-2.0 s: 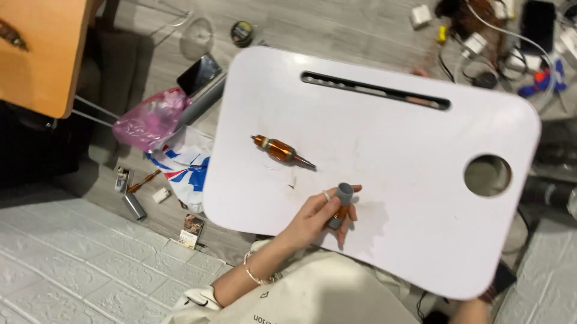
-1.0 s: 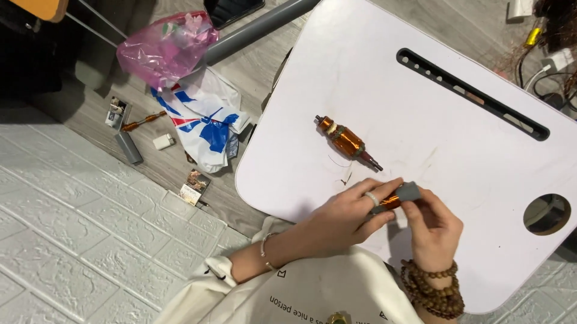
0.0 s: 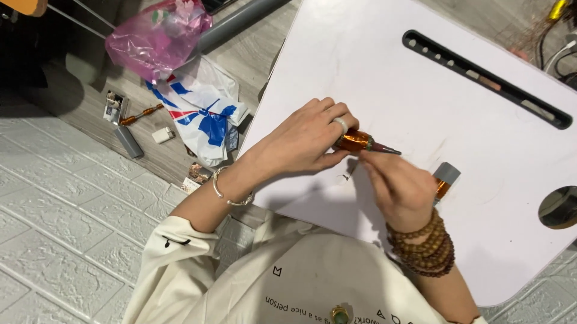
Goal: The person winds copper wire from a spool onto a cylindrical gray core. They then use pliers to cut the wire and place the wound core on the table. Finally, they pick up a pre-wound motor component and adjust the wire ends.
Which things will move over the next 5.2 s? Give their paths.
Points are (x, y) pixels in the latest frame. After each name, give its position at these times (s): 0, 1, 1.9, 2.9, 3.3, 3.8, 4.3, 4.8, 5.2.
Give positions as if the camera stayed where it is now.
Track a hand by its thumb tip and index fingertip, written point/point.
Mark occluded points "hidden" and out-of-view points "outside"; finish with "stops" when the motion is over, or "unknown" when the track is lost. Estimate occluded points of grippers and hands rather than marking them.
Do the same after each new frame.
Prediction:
copper-wound motor armature: (354, 141) (354, 149) (399, 162) outside outside outside outside hidden hidden
left hand: (345, 153)/(350, 128) (348, 163)/(364, 113) (389, 172)/(392, 129) outside outside outside outside unknown
right hand: (368, 159)/(362, 153) (388, 139)/(388, 142) (444, 159)/(426, 163) outside unknown

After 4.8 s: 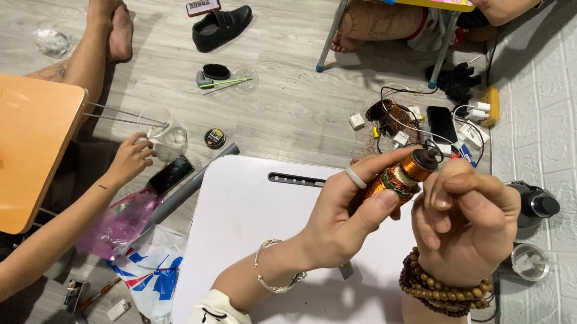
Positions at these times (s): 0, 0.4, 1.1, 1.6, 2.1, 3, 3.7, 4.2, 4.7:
copper-wound motor armature: (395, 186) (394, 178) (403, 182) (383, 174) (367, 167) (375, 180) (361, 179) (362, 183) (364, 186)
left hand: (390, 198)/(411, 154) (375, 185)/(405, 141) (386, 189)/(419, 146) (382, 185)/(398, 143) (369, 173)/(384, 131) (369, 186)/(394, 139) (357, 196)/(379, 153) (365, 201)/(380, 153) (371, 204)/(384, 156)
right hand: (468, 194)/(455, 183) (459, 185)/(446, 177) (465, 177)/(456, 171) (448, 182)/(436, 170) (472, 190)/(470, 184) (402, 182)/(407, 183) (398, 205)/(409, 199) (408, 207)/(423, 201) (397, 216)/(408, 205)

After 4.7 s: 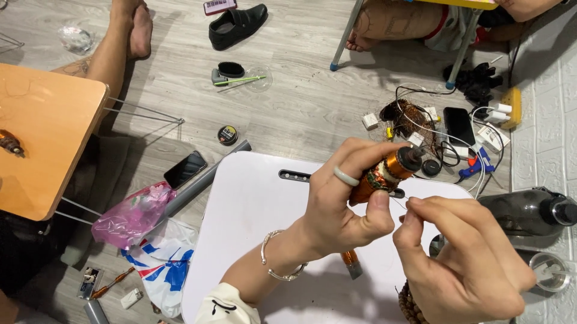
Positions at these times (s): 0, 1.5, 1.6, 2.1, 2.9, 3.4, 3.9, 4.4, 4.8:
copper-wound motor armature: (378, 179) (386, 171) (386, 170) (394, 179) (403, 179) (396, 177) (396, 179) (395, 176) (383, 166)
left hand: (384, 198)/(399, 150) (388, 182)/(404, 146) (387, 180)/(402, 143) (388, 185)/(410, 150) (391, 175)/(422, 141) (388, 184)/(412, 145) (388, 187)/(414, 153) (390, 190)/(417, 155) (382, 181)/(404, 146)
right hand: (411, 213)/(422, 200) (391, 212)/(419, 196) (388, 212)/(410, 202) (428, 193)/(460, 189) (428, 202)/(457, 196) (413, 210)/(444, 197) (424, 201)/(450, 190) (424, 194)/(449, 186) (410, 186)/(417, 176)

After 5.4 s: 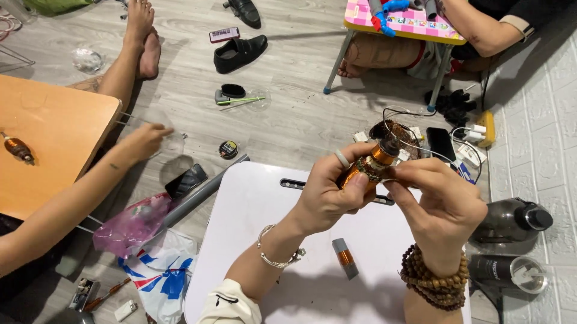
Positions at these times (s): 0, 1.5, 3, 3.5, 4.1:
copper-wound motor armature: (367, 170) (377, 176) (386, 175) (389, 175) (392, 175)
left hand: (364, 182)/(382, 153) (380, 187)/(395, 157) (399, 189)/(398, 146) (400, 188)/(402, 146) (397, 188)/(411, 150)
right hand: (386, 187)/(398, 172) (383, 201)/(396, 199) (409, 194)/(422, 187) (411, 199)/(422, 188) (410, 192)/(417, 191)

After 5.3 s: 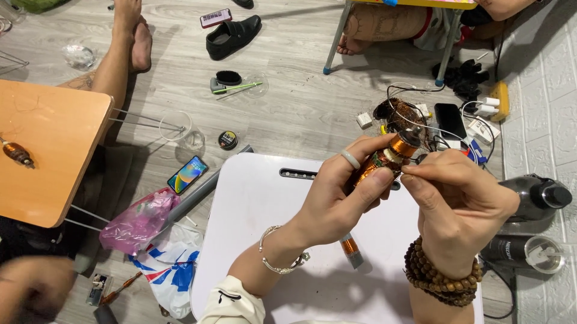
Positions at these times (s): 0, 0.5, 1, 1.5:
left hand: (385, 177)/(400, 142) (383, 179)/(397, 142) (381, 176)/(394, 140) (378, 172)/(389, 134)
right hand: (403, 178)/(418, 170) (403, 180)/(417, 174) (405, 177)/(410, 172) (398, 172)/(418, 156)

